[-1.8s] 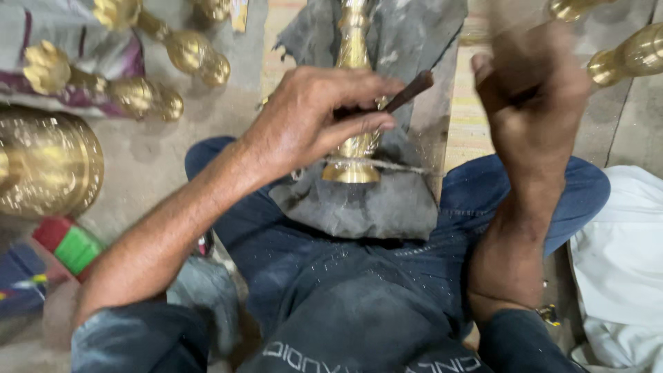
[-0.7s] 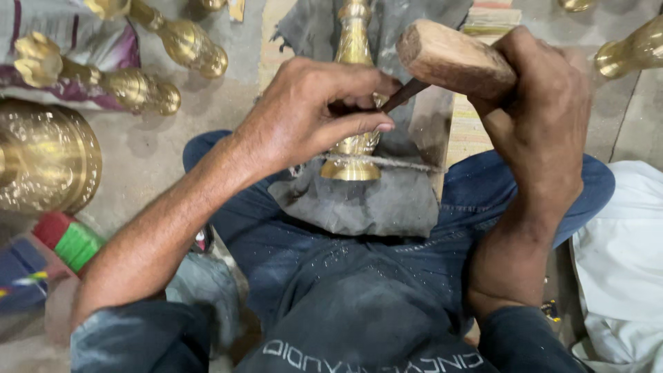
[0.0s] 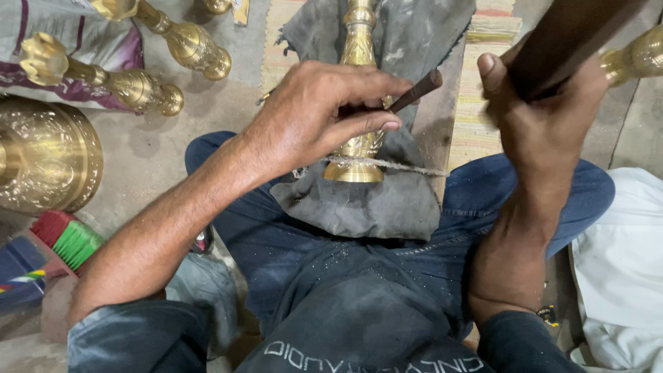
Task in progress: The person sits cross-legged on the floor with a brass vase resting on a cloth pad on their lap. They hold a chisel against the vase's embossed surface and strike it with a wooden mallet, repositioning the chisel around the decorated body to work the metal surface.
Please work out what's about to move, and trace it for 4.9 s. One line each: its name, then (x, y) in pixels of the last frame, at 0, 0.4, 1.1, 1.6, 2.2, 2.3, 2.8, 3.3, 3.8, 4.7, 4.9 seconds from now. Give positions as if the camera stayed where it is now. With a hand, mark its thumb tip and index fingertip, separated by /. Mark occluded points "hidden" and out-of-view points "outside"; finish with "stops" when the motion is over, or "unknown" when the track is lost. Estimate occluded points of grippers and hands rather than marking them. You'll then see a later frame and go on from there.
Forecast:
dark metal chisel: (409, 96) (406, 98) (404, 97) (405, 93) (405, 94) (404, 95) (403, 91) (399, 96) (404, 91) (342, 50) (333, 57)
wooden mallet: (565, 44) (516, 56) (477, 63) (516, 55) (476, 63) (491, 60) (497, 52) (522, 49) (568, 45) (483, 38) (373, 49)
left hand: (394, 129)/(406, 90) (390, 129)/(400, 90) (392, 131)/(399, 94) (392, 128)/(402, 85) (390, 128)/(399, 91) (391, 126)/(398, 91) (388, 125)/(398, 86) (386, 127)/(393, 85) (387, 125)/(396, 87) (354, 83)/(351, 44) (346, 80)/(346, 41)
right hand: (481, 68)/(503, 76) (475, 80)/(505, 74) (479, 70)/(507, 66) (485, 70)/(510, 64) (491, 87)/(512, 84) (490, 82)/(517, 81) (501, 77)/(519, 76) (482, 80)/(512, 57) (494, 72)/(511, 80) (440, 73)/(482, 45) (351, 108)/(384, 16)

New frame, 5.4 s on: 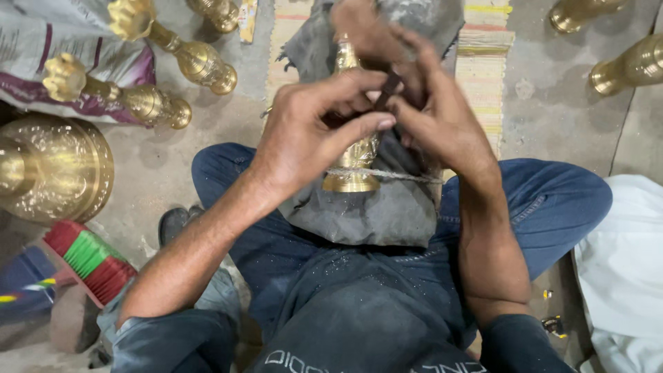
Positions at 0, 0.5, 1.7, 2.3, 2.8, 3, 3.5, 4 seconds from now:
dark metal chisel: (384, 95) (396, 96) (398, 94) (395, 90) (389, 90) (386, 87) (381, 85) (375, 87)
wooden mallet: (377, 44) (483, 41) (492, 62) (508, 56) (456, 61) (502, 53) (444, 46) (499, 44)
left hand: (385, 123)/(386, 80) (391, 125)/(391, 86) (392, 124)/(394, 86) (389, 122)/(389, 82) (385, 119)/(384, 89) (384, 116)/(383, 78) (383, 115)/(374, 86) (380, 115)/(370, 88)
right hand: (391, 103)/(401, 29) (475, 74)/(493, 38) (470, 80)/(493, 74) (474, 89)/(501, 72) (485, 91)/(501, 67) (501, 75)/(509, 64) (493, 71)/(507, 69) (486, 62)/(505, 60)

